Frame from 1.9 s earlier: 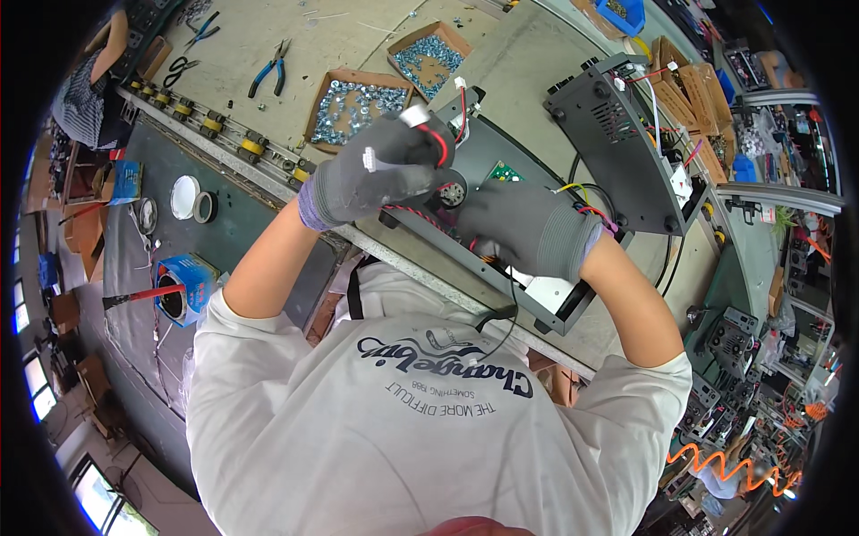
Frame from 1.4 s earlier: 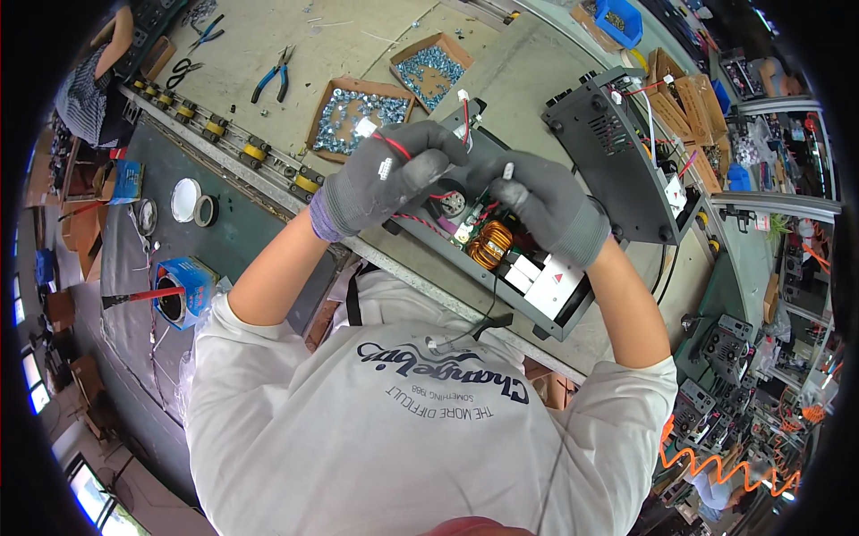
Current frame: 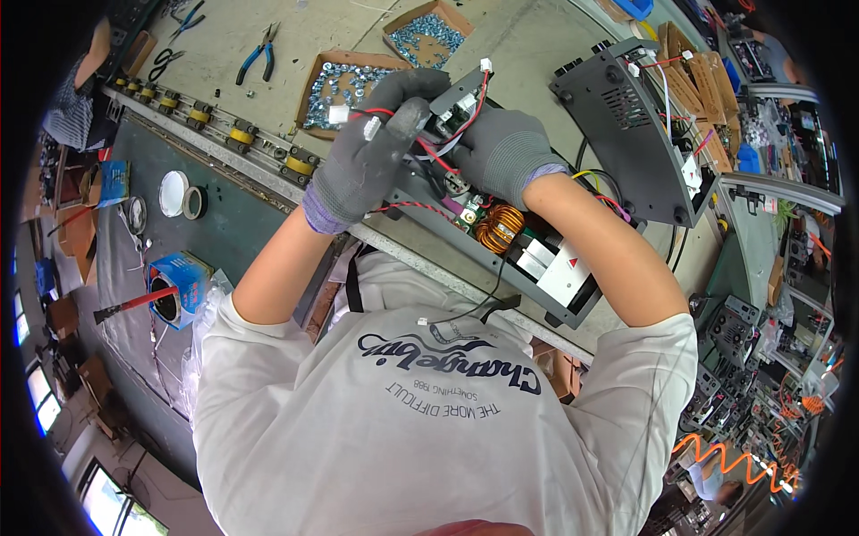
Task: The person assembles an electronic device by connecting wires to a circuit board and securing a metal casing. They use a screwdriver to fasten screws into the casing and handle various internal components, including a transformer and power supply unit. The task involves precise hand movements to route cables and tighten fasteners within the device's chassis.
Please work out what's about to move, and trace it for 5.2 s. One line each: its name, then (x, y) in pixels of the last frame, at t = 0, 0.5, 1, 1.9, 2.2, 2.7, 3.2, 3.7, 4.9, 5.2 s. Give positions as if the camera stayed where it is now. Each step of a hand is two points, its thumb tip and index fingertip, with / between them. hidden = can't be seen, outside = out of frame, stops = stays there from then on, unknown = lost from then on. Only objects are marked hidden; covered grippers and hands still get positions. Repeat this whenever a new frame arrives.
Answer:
left hand: (420, 107)/(437, 83) (415, 115)/(437, 78) (456, 152)/(460, 115) (421, 85)/(446, 84) (430, 89)/(455, 88) (426, 88)/(450, 94) (435, 94)/(451, 100) (471, 74)/(479, 55) (471, 84)/(484, 62) (474, 87)/(485, 63)
right hand: (457, 151)/(471, 150) (463, 183)/(465, 164) (491, 118)/(483, 93) (458, 144)/(461, 132) (462, 146)/(472, 141) (460, 148)/(471, 145) (467, 141)/(474, 139) (449, 173)/(449, 164) (485, 111)/(500, 121) (481, 111)/(494, 115)

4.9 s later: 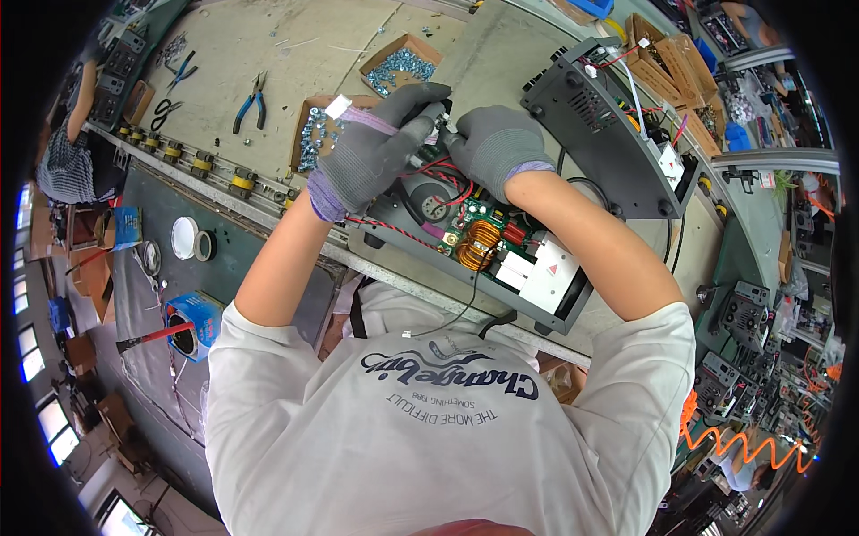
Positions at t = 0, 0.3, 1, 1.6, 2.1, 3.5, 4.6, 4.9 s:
open gray welder chassis with wired circuit board: (483, 228) (481, 231) (480, 233) (480, 231) (480, 232) (555, 264) (552, 255) (544, 255)
left hand: (431, 117)/(443, 93) (433, 120)/(444, 94) (430, 119)/(441, 87) (430, 120)/(440, 91) (425, 130)/(439, 93) (591, 198)/(579, 188) (493, 228)/(485, 212) (484, 233)/(471, 222)
right hand: (455, 138)/(472, 145) (452, 139)/(466, 141) (461, 136)/(473, 136) (458, 135)/(468, 133) (453, 133)/(460, 129) (608, 224)/(641, 184) (595, 231)/(604, 208) (595, 233)/(604, 210)

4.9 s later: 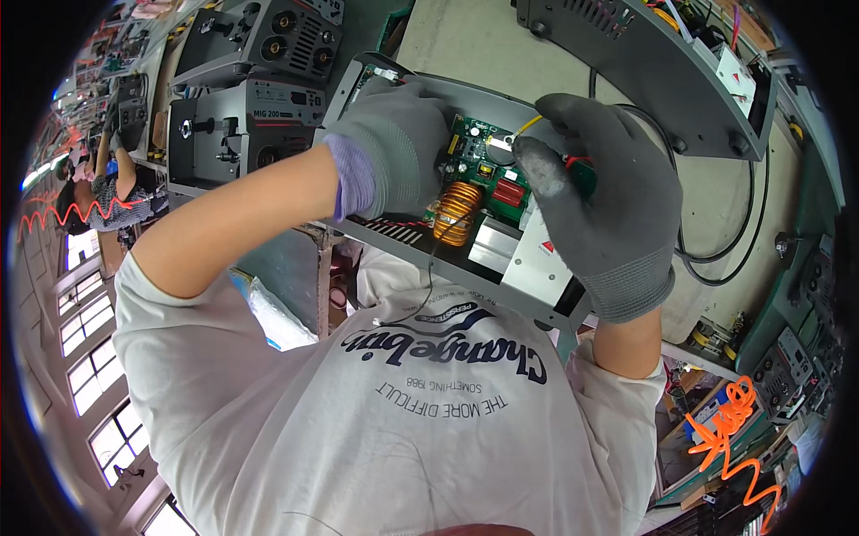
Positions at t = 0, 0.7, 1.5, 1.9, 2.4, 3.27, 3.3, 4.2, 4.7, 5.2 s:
open gray welder chassis with wired circuit board: (470, 194) (471, 195) (467, 198) (446, 211) (428, 208) (481, 192) (481, 192) (491, 190) (474, 195) (477, 191)
left hand: (428, 174)/(415, 164) (425, 161)/(412, 157) (435, 161)/(428, 142) (441, 142)/(446, 125) (300, 215)/(303, 185) (374, 152)/(354, 92) (374, 152)/(354, 92) (376, 156)/(358, 91) (357, 132)/(354, 96) (373, 140)/(337, 79)
right hand: (532, 150)/(557, 112) (530, 148)/(558, 111) (545, 144)/(561, 108) (509, 204)/(507, 157) (430, 176)/(415, 172) (397, 132)/(411, 131) (394, 134)/(409, 133) (392, 124)/(403, 132) (393, 131)/(403, 114) (396, 127)/(406, 113)

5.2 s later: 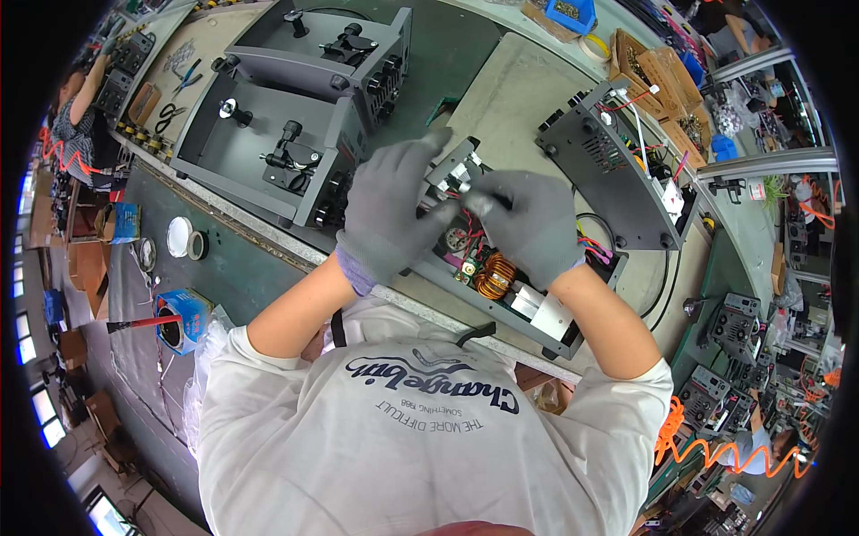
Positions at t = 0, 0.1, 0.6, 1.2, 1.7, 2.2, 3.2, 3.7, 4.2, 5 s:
open gray welder chassis with wired circuit board: (617, 165) (617, 165) (617, 165) (617, 165) (632, 165) (610, 173) (614, 176) (610, 176) (606, 182) (608, 186)
left hand: (443, 203)/(442, 145) (442, 203)/(434, 140) (439, 210)/(432, 149) (433, 211)/(434, 152) (400, 247)/(419, 183) (524, 144)/(551, 86) (621, 87)/(622, 92) (604, 79)/(610, 84) (610, 88)/(613, 91) (622, 100)/(624, 102)
right hand: (474, 200)/(475, 191) (486, 176)/(487, 172) (481, 168)/(484, 160) (479, 163)/(479, 159) (566, 129)/(581, 107) (580, 192)/(578, 183) (659, 168)/(674, 169) (608, 139)/(614, 130) (582, 142)/(586, 133) (583, 141)/(581, 139)

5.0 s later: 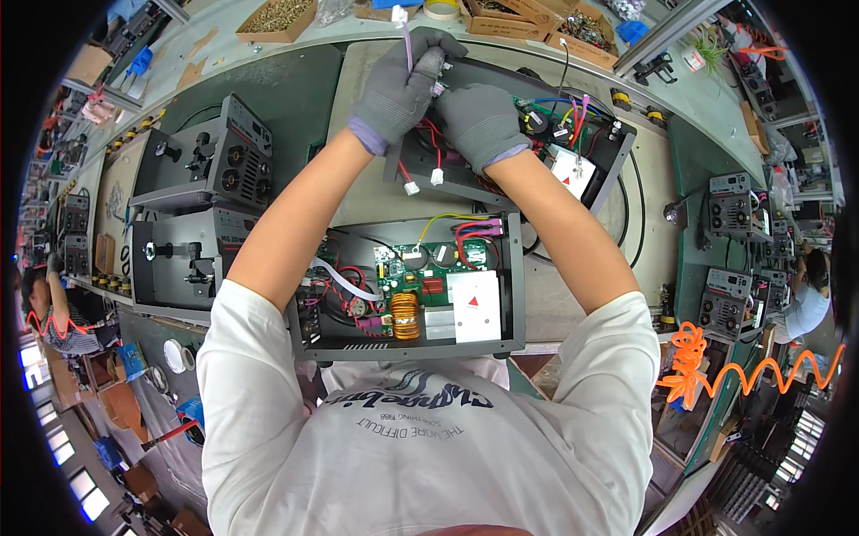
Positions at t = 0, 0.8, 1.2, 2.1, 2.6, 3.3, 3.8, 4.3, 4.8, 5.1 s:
left hand: (440, 51)/(453, 49) (439, 48)/(454, 50) (439, 48)/(452, 52) (432, 47)/(449, 48) (431, 48)/(448, 46) (432, 48)/(448, 50) (436, 53)/(448, 51) (435, 63)/(441, 52) (419, 53)/(426, 38) (420, 54)/(433, 45)
right hand: (448, 110)/(448, 109) (450, 106)/(447, 97) (458, 172)/(447, 157) (446, 113)/(450, 105) (444, 115)/(446, 109) (439, 113)/(443, 103) (449, 93)/(447, 81) (460, 89)/(462, 76) stops

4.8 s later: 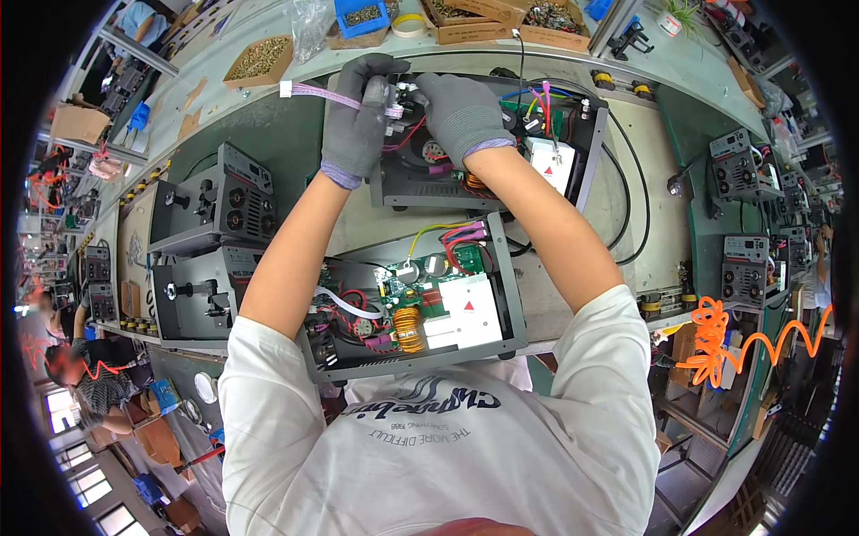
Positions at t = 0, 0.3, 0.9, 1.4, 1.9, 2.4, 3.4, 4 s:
left hand: (382, 78)/(388, 62) (383, 78)/(395, 67) (388, 78)/(398, 65) (392, 79)/(401, 66) (500, 139)/(492, 111) (442, 146)/(427, 146) stops
right hand: (430, 99)/(427, 91) (430, 100)/(431, 90) (430, 95)/(420, 84) (577, 67)/(595, 57) (570, 93)/(574, 91) (568, 91)/(569, 93) (566, 93)/(570, 90) (567, 97)/(574, 99)

